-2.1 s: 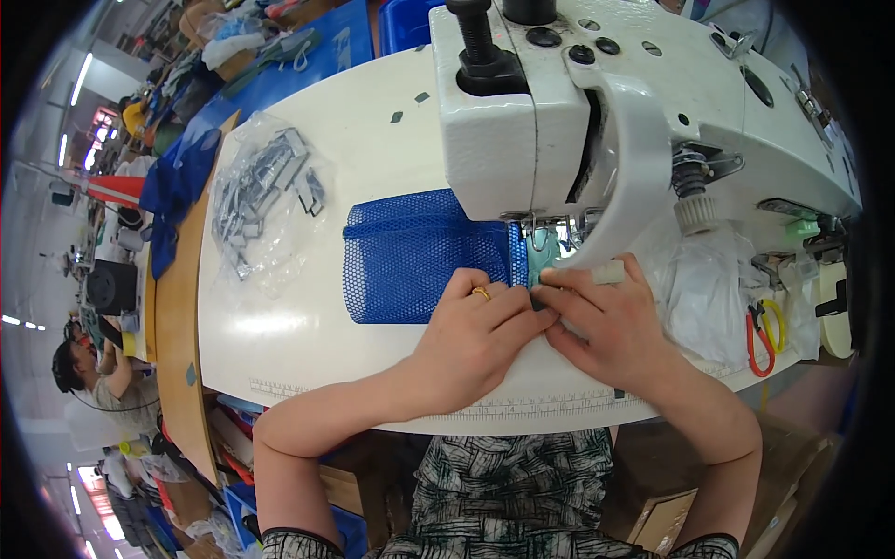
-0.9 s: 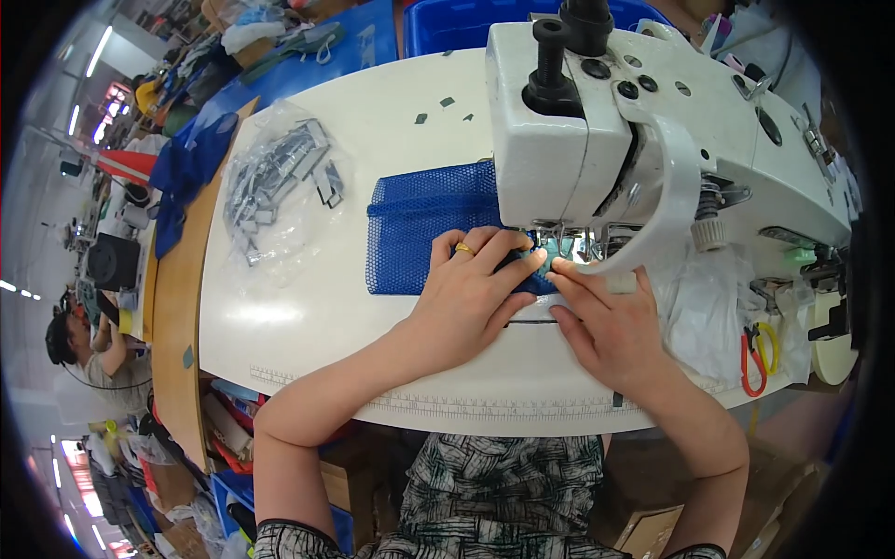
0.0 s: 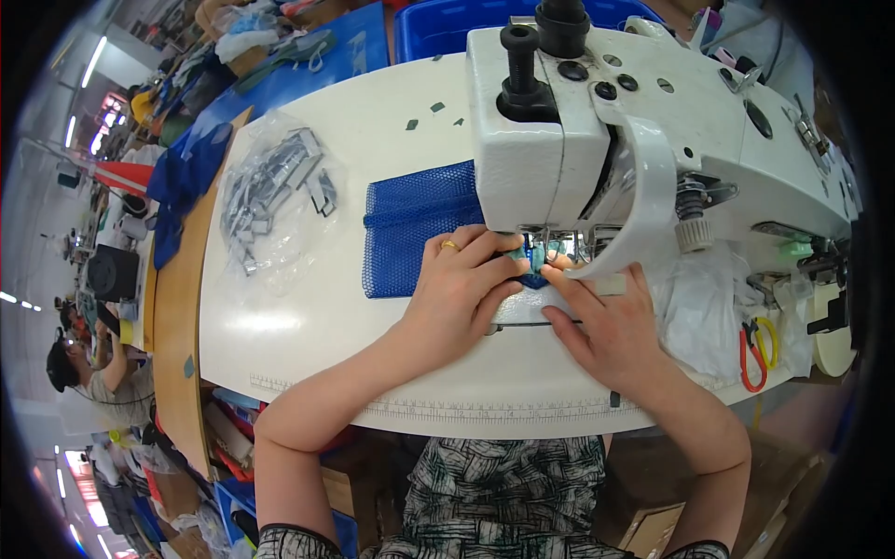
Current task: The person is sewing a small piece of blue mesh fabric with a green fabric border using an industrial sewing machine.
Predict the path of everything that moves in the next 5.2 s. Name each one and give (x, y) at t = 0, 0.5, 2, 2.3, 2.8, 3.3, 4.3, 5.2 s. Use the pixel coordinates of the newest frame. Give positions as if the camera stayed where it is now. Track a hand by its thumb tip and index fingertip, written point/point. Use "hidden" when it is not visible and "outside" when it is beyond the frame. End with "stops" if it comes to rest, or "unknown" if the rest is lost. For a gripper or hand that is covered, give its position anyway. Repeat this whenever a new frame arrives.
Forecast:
blue mesh fabric sleeve with green border: (449, 226) (446, 221) (449, 200) (425, 200) (444, 278) (471, 248) (402, 458) (438, 382)
left hand: (513, 290)/(518, 269) (512, 284)/(515, 266) (539, 257)/(535, 248) (511, 241)/(506, 232) (514, 222)/(495, 184) (503, 212)/(482, 183) (312, 426)/(301, 377) (284, 389)/(271, 380)
right hand: (553, 316)/(550, 272) (553, 312)/(548, 265) (567, 292)/(565, 242) (562, 292)/(558, 248) (565, 294)/(560, 252) (565, 283)/(561, 247) (489, 424)/(450, 387) (634, 318)/(599, 241)

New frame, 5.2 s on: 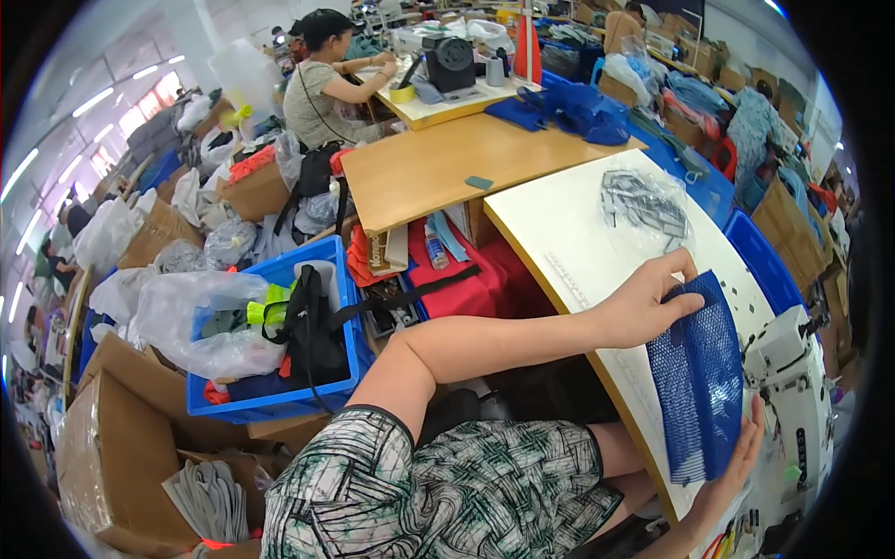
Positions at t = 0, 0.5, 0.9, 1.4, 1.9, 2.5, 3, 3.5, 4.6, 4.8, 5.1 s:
blue mesh fabric sleeve with green border: (696, 377) (715, 337) (699, 347) (697, 305) (655, 366) (644, 362) (642, 369) (638, 363) (680, 375) (680, 372) (675, 362)
left hand: (700, 307)/(693, 296) (670, 264)/(670, 273) (651, 288)/(651, 286) (631, 250)/(641, 254) (627, 331)/(633, 315) (671, 379)/(701, 351) (650, 389)/(678, 362) (657, 342)/(677, 304) (692, 350)/(696, 331) (693, 347)/(698, 328) (693, 342)/(697, 323)
right hand: (755, 424)/(754, 398) (735, 437)/(760, 411) (683, 424)/(773, 396) (721, 396)/(765, 365) (704, 391)/(689, 392) (672, 389)/(670, 408) (652, 417)/(673, 396) (647, 417)/(666, 394) (709, 407)/(713, 402) (713, 401)/(716, 398) (715, 392)/(748, 378)

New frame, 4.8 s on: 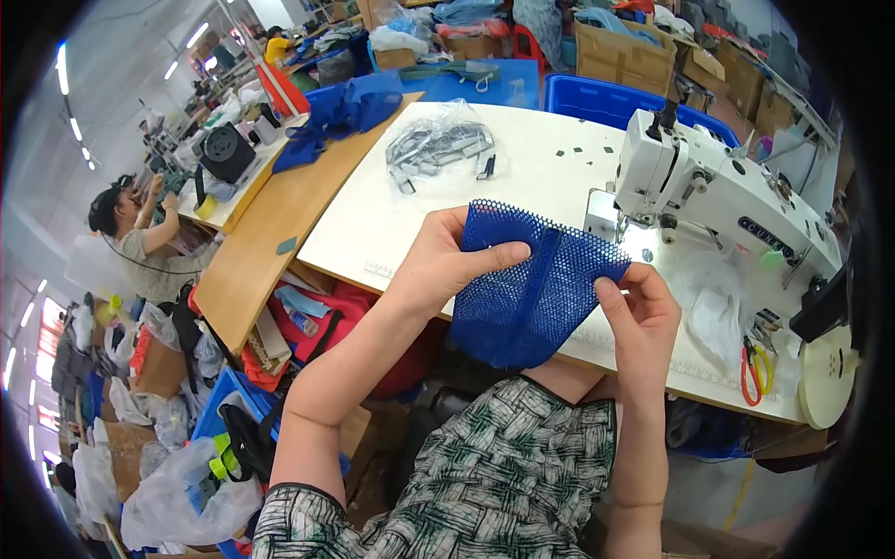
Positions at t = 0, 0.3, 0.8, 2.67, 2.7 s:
blue mesh fabric sleeve with green border: (536, 284) (523, 279) (535, 254) (564, 250) (567, 250)
left hand: (527, 254)/(523, 230) (524, 249)/(520, 225) (577, 248)/(584, 230) (602, 266)/(612, 257) (610, 267)/(620, 259)
right hand: (600, 281)/(603, 274) (590, 275)/(618, 232) (579, 324)/(590, 294) (616, 322)/(628, 291) (624, 323)/(636, 293)

